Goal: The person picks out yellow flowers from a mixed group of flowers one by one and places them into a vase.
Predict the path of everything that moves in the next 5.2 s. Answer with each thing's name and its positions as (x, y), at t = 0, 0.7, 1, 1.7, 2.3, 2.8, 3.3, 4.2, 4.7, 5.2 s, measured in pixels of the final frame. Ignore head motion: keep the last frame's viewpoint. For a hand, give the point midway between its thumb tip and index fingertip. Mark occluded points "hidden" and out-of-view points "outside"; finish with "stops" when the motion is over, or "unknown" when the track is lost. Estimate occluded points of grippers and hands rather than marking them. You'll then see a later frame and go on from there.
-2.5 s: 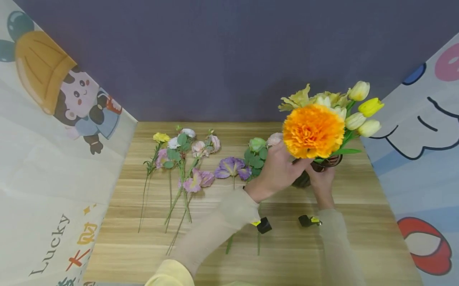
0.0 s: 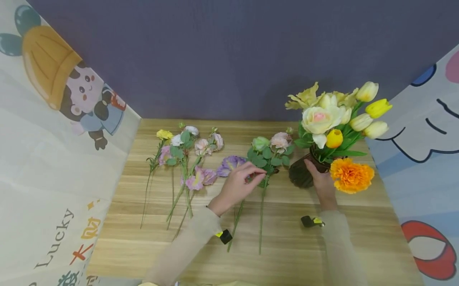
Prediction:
yellow carnation: (159, 149) (159, 149) (159, 149) (159, 149) (159, 149) (159, 148) (159, 147) (157, 143) (164, 116) (196, 85)
left hand: (268, 176) (217, 181) (195, 182) (162, 179) (147, 175) (148, 161) (151, 155) (153, 152) (160, 127) (198, 103)

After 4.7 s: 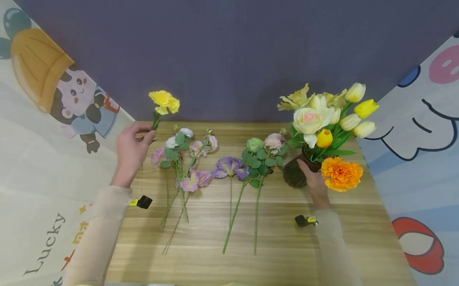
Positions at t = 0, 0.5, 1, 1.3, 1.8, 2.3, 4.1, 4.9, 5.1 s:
yellow carnation: (157, 118) (188, 87) (183, 68) (193, 82) (222, 99) (254, 112) (296, 136) (306, 138) (306, 138)
left hand: (153, 129) (191, 105) (215, 90) (230, 97) (249, 110) (274, 125) (288, 141) (280, 159) (269, 167)

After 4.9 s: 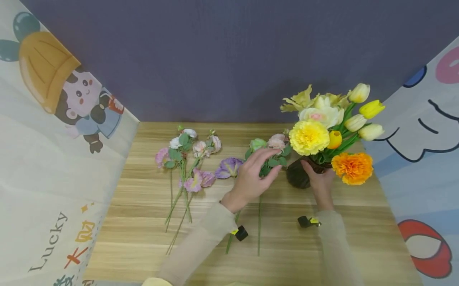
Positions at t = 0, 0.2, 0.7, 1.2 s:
left hand: (283, 160) (273, 168) (261, 177) unknown

